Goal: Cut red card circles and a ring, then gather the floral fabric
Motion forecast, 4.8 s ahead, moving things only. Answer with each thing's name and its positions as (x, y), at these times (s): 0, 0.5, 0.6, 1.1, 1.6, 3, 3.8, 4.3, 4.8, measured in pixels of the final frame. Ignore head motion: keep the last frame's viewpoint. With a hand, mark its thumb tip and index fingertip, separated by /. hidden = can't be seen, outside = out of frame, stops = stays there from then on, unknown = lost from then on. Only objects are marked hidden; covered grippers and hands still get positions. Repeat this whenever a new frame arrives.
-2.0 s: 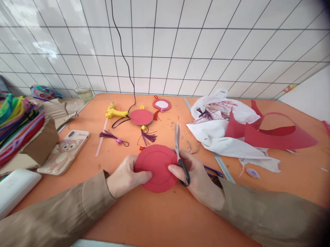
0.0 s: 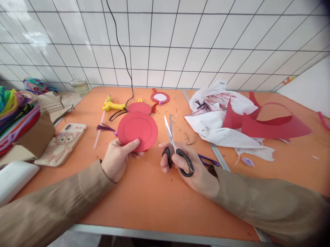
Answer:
red card circle with drawn inner ring: (138, 132) (132, 125) (132, 125) (134, 125) (146, 134) (152, 144) (149, 139) stops
black-handled scissors: (172, 143) (161, 161) (158, 162) (156, 161) (180, 137) (176, 140) (174, 140) (175, 140) (176, 139)
left hand: (142, 139)/(141, 140) (140, 138)/(140, 138) (139, 138)/(139, 137) (142, 140)/(143, 136) (147, 148)/(147, 150) (149, 148)/(150, 153) (151, 150)/(152, 153) (155, 158)/(155, 157) (156, 159)/(154, 160)
right hand: (172, 154)/(163, 149) (177, 177)/(157, 179) (175, 174)/(155, 181) (175, 175)/(155, 182) (168, 149)/(168, 136) (164, 152)/(167, 144) (163, 155)/(164, 142) (165, 153)/(166, 148) (166, 153)/(167, 145)

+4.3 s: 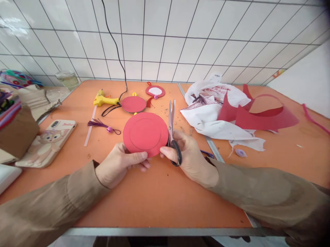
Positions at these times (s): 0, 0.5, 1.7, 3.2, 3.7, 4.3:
red card circle with drawn inner ring: (145, 134) (144, 134) (147, 127) (129, 119) stops
black-handled scissors: (171, 134) (172, 133) (172, 130) (154, 159) stops
left hand: (150, 154)/(150, 153) (151, 155)/(150, 156) (139, 138)/(138, 141) (138, 137)/(139, 137) stops
right hand: (160, 149)/(161, 143) (161, 148)/(162, 140) (161, 144)/(163, 137) (172, 164)/(149, 177) (175, 159)/(152, 176) (176, 160)/(151, 180)

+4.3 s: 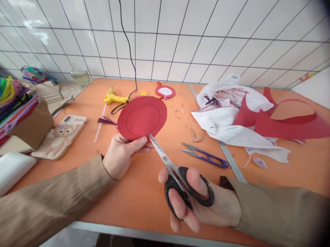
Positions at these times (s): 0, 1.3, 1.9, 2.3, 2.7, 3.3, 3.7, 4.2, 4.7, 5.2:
red card circle with drawn inner ring: (142, 119) (135, 114) (155, 127) (156, 127) (150, 115) (162, 114) (165, 116) (123, 59) (122, 61) (135, 81)
black-handled scissors: (166, 159) (172, 153) (182, 127) (186, 120) (138, 187) (122, 216) (116, 220) (162, 155) (174, 131) (183, 127)
blue floral fabric piece: hidden (80, 182) (84, 186) (86, 187) (93, 177) (96, 184) (100, 190) (150, 175) (162, 162) (171, 164)
left hand: (149, 138)/(149, 136) (144, 130)/(143, 132) (157, 143)/(153, 143) (157, 141)/(155, 141) (155, 127)/(154, 130) (162, 127)/(163, 127) (167, 130)/(166, 134) (130, 87)/(133, 87) (128, 90)/(132, 92) (139, 103)/(141, 103)
right hand: (192, 164)/(162, 182) (164, 173)/(164, 146) (167, 137)/(173, 124) (171, 130)/(176, 120) (137, 193)/(124, 166) (128, 190)/(110, 187) (128, 189)/(113, 191) (164, 175)/(153, 164) (171, 155)/(162, 145) (179, 156)/(168, 143)

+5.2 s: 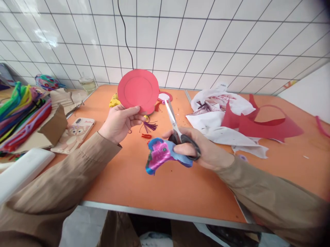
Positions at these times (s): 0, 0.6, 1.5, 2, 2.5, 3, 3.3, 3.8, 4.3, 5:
red card circle with drawn inner ring: (138, 91) (143, 99) (124, 92) (150, 108) (164, 119) (162, 119) (162, 119) (162, 117) (143, 105) (149, 106)
black-handled scissors: (175, 127) (169, 132) (149, 165) (188, 115) (188, 115) (185, 118) (185, 118) (186, 117) (178, 126) (162, 144)
blue floral fabric piece: (165, 154) (161, 157) (160, 177) (164, 168) stops
left hand: (141, 108)/(143, 108) (144, 114)/(145, 115) (130, 106)/(132, 107) (151, 123)/(150, 126) (162, 135)/(161, 135) (162, 134)/(162, 135) (161, 133)/(161, 135) (160, 132)/(159, 133) (147, 121)/(146, 122) (153, 123)/(152, 123)
right hand: (172, 149)/(164, 139) (165, 144)/(162, 135) (169, 166)/(151, 161) (176, 125)/(176, 115) (174, 125)/(176, 117) (172, 129)/(176, 125) (171, 130)/(176, 126) (172, 129)/(175, 123) (185, 133)/(167, 128) (182, 150)/(157, 157)

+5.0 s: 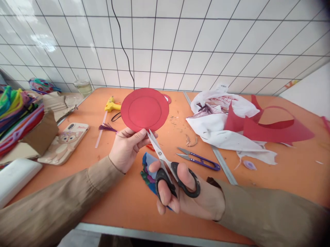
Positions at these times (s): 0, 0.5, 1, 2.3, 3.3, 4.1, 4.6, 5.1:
red card circle with drawn inner ring: (145, 110) (148, 111) (147, 112) (148, 114) (150, 116) (153, 118) (153, 119) (151, 116)
left hand: (149, 130)/(149, 129) (151, 131)/(150, 129) (152, 133)/(151, 130) (151, 134)/(152, 131) (151, 135)/(153, 134) stops

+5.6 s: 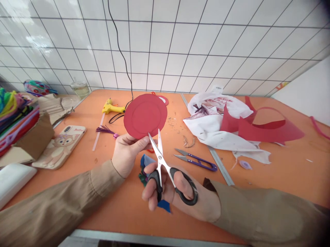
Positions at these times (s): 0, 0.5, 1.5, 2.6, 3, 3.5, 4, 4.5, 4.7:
red card circle with drawn inner ring: (145, 117) (147, 116) (141, 114) (149, 132) (150, 139) (136, 127) (133, 126) stops
black-handled scissors: (160, 158) (162, 155) (173, 148) (176, 131) (175, 132) (185, 136) (164, 156) stops
left hand: (150, 137)/(152, 135) (148, 137)/(149, 133) (146, 134)/(146, 133) (148, 137)/(149, 134) (150, 139)/(152, 135) (139, 129)/(136, 119) (136, 127)/(135, 117) (137, 129)/(136, 122) (139, 131)/(137, 124)
right hand: (181, 172)/(152, 173) (185, 162)/(154, 170) (178, 167)/(162, 157) (165, 144)/(163, 131) (166, 150)/(164, 137) (197, 159)/(170, 148) (177, 172)/(158, 171) (176, 174)/(157, 170) (171, 174)/(156, 170)

